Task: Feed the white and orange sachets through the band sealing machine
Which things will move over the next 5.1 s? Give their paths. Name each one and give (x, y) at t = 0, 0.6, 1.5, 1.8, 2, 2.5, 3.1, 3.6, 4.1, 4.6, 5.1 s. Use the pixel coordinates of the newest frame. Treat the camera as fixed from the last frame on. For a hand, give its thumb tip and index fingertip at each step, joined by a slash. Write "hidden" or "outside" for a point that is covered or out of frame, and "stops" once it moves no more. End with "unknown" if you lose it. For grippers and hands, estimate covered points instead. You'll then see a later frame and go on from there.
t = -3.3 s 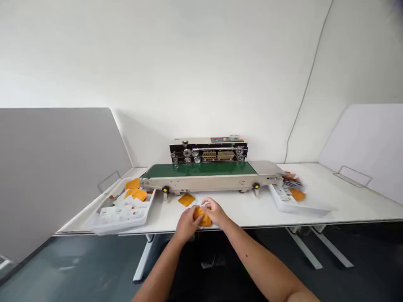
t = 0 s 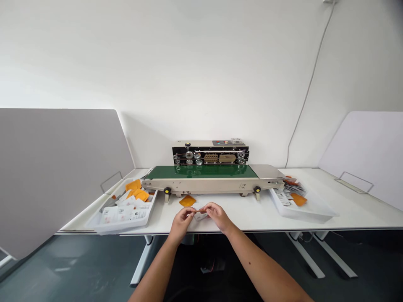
orange sachet: (198, 211) (198, 213) (198, 211) (198, 212) (197, 211) (196, 212) (198, 213) (199, 209) (200, 205) (200, 204) (206, 200)
right hand: (207, 210)/(205, 211) (205, 213)/(203, 210) (203, 216)/(201, 207) (203, 215)/(201, 207) (201, 220)/(199, 208) (201, 217)/(199, 211) (205, 215)/(201, 207) (205, 212)/(202, 205) (206, 211)/(203, 204) (208, 211)/(208, 198) (212, 202)/(211, 199)

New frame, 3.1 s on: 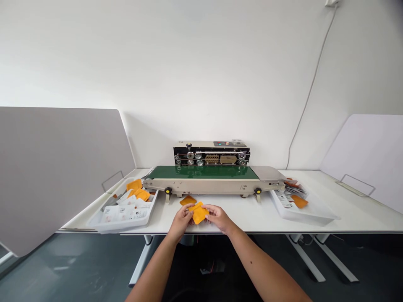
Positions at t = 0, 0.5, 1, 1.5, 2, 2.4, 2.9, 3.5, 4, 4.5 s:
orange sachet: (199, 213) (200, 209) (201, 205) (201, 205) (207, 201) (262, 162) (250, 161) (236, 157) stops
white sachet: (201, 217) (201, 217) (201, 217) (201, 217) (201, 217) (201, 212) (201, 211) (202, 210) (209, 209) (221, 177)
left hand: (194, 210)/(194, 206) (199, 218)/(196, 209) (198, 216)/(197, 210) (198, 214)/(194, 206) (198, 214)/(196, 206) (198, 213)/(196, 207) (198, 213)/(196, 208) (200, 216)/(200, 209) (201, 219)/(207, 209) unknown
right hand: (205, 216)/(201, 207) (205, 213)/(202, 206) (206, 212)/(204, 204) (208, 212)/(208, 199) (213, 203)/(211, 200) (263, 165)/(265, 160) (251, 163)/(252, 162) (235, 178)/(233, 171) (209, 229)/(204, 205) (221, 186)/(218, 186)

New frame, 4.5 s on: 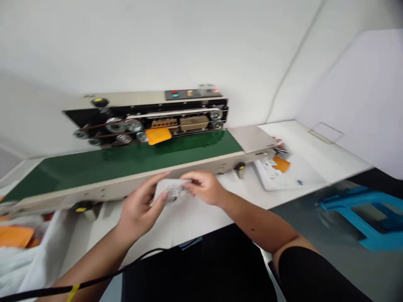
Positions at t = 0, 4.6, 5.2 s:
white sachet: (173, 190) (82, 152) (82, 152)
white sachet: hidden (160, 217) (157, 232)
right hand: (181, 188)/(177, 185) (157, 215)/(152, 213) (161, 299)/(161, 295)

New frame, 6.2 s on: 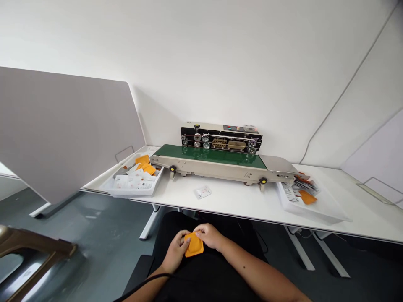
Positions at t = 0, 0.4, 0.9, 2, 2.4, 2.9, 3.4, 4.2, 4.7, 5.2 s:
orange sachet: (193, 245) (193, 245) hidden (229, 151) (229, 151) (229, 151) (229, 151) (229, 151) (229, 151) hidden
white sachet: (202, 192) (202, 192) (202, 192) (201, 191) (192, 178) (195, 182) (200, 185) (198, 174) (195, 160) (195, 160)
left hand: (190, 238)/(191, 236) (190, 239)/(185, 237) (191, 233)/(192, 232) (202, 193)/(198, 187) (194, 179)/(194, 179) (197, 183)/(199, 181) (195, 180)/(192, 179) stops

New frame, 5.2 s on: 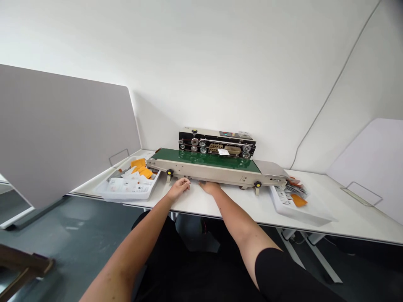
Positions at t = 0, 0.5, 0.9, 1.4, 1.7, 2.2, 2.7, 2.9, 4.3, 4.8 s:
white sachet: hidden (194, 187) (192, 189) (192, 192) (195, 190) (195, 191) (195, 191) (196, 191) (258, 161) (248, 159)
left hand: (191, 183)/(190, 185) (195, 189)/(194, 185) (193, 187)/(192, 185) (194, 189)/(193, 184) (194, 190)/(192, 184) (194, 189)/(193, 185) (194, 189)/(193, 184) (194, 189)/(192, 184) (196, 193)/(194, 194) (197, 194)/(194, 194)
right hand: (198, 184)/(204, 180) (195, 188)/(194, 190) (195, 190)/(196, 188) (198, 187)/(199, 188) (196, 191)/(195, 188) (200, 187)/(201, 185) (200, 187)/(204, 185) (200, 187)/(204, 185) (261, 157)/(263, 155) unknown

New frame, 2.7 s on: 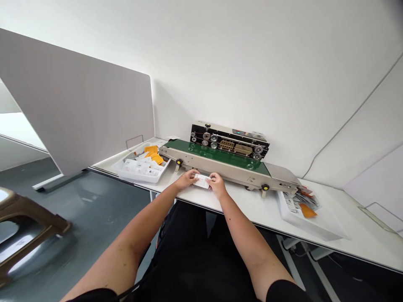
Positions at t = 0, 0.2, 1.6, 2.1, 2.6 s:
white sachet: (201, 181) (202, 182) (269, 162) (259, 158) (249, 155)
left hand: (200, 179)/(199, 175) (200, 179)/(199, 175) (202, 183)/(199, 184) stops
right hand: (206, 179)/(210, 178) (206, 178)/(210, 177) (273, 159)/(275, 157) unknown

